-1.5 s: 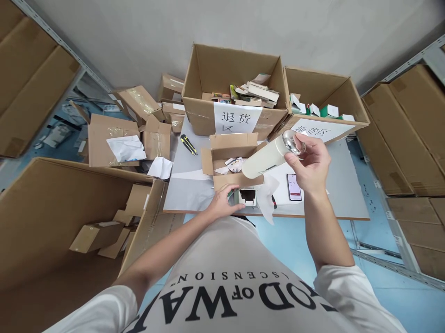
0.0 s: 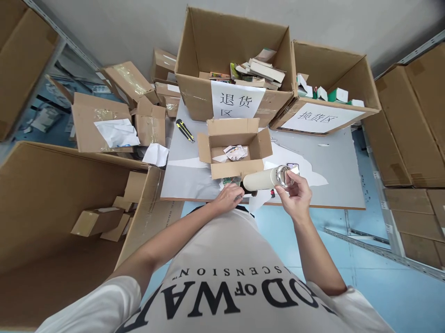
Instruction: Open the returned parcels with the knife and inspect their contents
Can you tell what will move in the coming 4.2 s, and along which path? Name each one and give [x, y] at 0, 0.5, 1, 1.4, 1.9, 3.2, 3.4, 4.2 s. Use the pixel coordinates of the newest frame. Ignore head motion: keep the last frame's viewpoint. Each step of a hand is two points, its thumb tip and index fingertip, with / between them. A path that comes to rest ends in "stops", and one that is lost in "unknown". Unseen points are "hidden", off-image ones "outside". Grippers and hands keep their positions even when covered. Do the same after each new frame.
cream thermos bottle with steel lid: [265, 179] [253, 188] [249, 190] [248, 191] [248, 190] hidden hidden hidden
left hand: [240, 197]/[241, 199] [243, 198]/[238, 198] [243, 198]/[242, 188] [243, 199]/[243, 176] [243, 198]/[242, 177] [242, 199]/[244, 184] [243, 197]/[245, 186] [242, 195]/[243, 190]
right hand: [275, 189]/[286, 174] [260, 200]/[258, 187] [251, 201]/[254, 182] [250, 201]/[252, 183] [250, 200]/[253, 183] [250, 197]/[248, 188] [253, 198]/[250, 188] [246, 196]/[241, 184]

